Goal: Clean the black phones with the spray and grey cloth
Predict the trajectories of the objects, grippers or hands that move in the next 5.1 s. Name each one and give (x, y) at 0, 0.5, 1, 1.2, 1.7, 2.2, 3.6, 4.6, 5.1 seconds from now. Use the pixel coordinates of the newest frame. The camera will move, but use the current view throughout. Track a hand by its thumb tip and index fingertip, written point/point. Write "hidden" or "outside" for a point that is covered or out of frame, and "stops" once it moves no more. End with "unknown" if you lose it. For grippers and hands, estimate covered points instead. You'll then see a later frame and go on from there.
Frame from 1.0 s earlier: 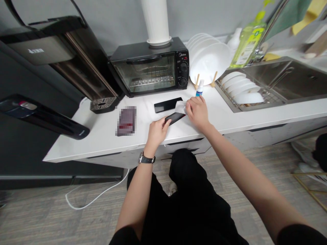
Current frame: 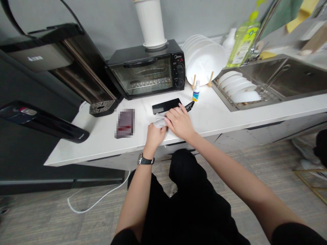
black phone with red buttons: (187, 108) (176, 117) (176, 116) (178, 114) (175, 117) (173, 107) (177, 109) (176, 113) (176, 115)
grey cleaning cloth: (160, 122) (182, 107) (189, 106) (192, 103) (183, 104) hidden (174, 92) (160, 108) (163, 100)
left hand: (164, 124)/(167, 127) (169, 122)/(169, 122) (168, 121)/(169, 122) (168, 121)/(169, 121) (168, 121)/(168, 121) (177, 107)/(174, 107) (181, 114)/(181, 118) (177, 117)/(179, 116) (179, 116)/(179, 121)
right hand: (164, 119)/(165, 119) (188, 103)/(186, 109) (195, 99)/(195, 110) (194, 99)/(194, 110) (189, 101)/(185, 108) unknown

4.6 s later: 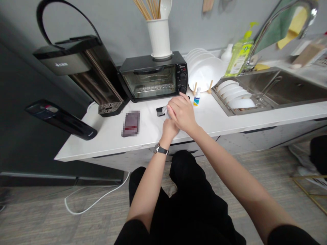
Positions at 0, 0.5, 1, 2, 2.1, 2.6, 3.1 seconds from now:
black phone with red buttons: (178, 116) (178, 118) (180, 114) (178, 122) (179, 122) (181, 118) (182, 114)
grey cleaning cloth: (166, 110) (168, 103) (177, 99) (165, 110) (167, 108) (172, 103) (182, 98)
right hand: (168, 106)/(166, 111) (172, 97)/(171, 106) (182, 90)/(187, 102) (170, 103)/(170, 107) (171, 101)/(171, 105) (178, 92)/(177, 103) (191, 88)/(192, 102)

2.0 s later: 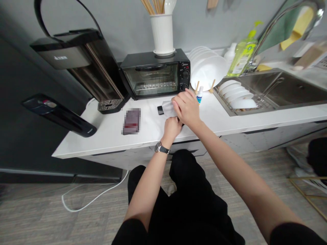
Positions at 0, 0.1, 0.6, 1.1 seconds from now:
black phone with red buttons: (180, 121) (181, 120) (183, 116) (184, 112)
grey cleaning cloth: (168, 108) (170, 106) (175, 100) (186, 96)
right hand: (174, 101)/(172, 105) (175, 98)/(173, 103) (182, 90)/(180, 101) (195, 86)/(195, 100)

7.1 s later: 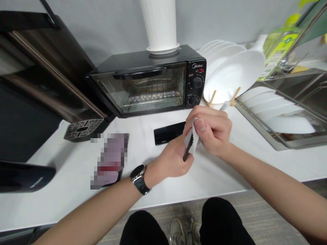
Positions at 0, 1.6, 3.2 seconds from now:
black phone with red buttons: (189, 146) (188, 153) hidden
grey cleaning cloth: (192, 137) (189, 144) (185, 145)
right hand: (196, 122)/(188, 137) (186, 140)/(183, 141) (192, 156)/(173, 139)

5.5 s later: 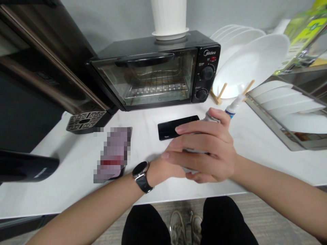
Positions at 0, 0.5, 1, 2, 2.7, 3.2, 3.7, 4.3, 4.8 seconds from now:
black phone with red buttons: hidden (204, 146) (198, 151) (192, 127) (207, 134) (212, 139) (207, 141) (199, 142) (228, 134)
grey cleaning cloth: (208, 121) (201, 142) (209, 132) (231, 105) (247, 111) (261, 115) (232, 137) (250, 138) (217, 137)
right hand: (195, 172)/(167, 155) (209, 134)/(185, 134) (215, 108)/(195, 104) (278, 83)/(263, 78) (275, 82)/(251, 75) (307, 79)/(280, 75) (233, 126)/(226, 112) (208, 143)/(203, 133) (180, 155)/(177, 131)

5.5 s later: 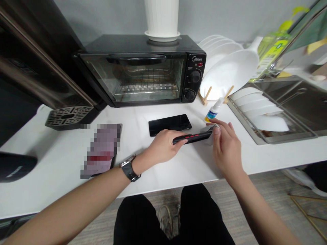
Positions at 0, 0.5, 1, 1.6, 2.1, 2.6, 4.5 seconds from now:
black phone with red buttons: (194, 137) (179, 141) (185, 139) (193, 137) (175, 146) (213, 131) (214, 132)
grey cleaning cloth: (209, 133) (217, 137) (182, 138) (212, 130) (215, 139) (175, 140) (180, 135)
left hand: (187, 140)/(193, 137) (179, 141)/(184, 144) unknown
right hand: (216, 130)/(206, 127) (186, 139)/(179, 126) (182, 143)/(174, 127) (218, 124)/(214, 137) (182, 139)/(175, 129) (178, 146)/(170, 128) (183, 140)/(176, 124)

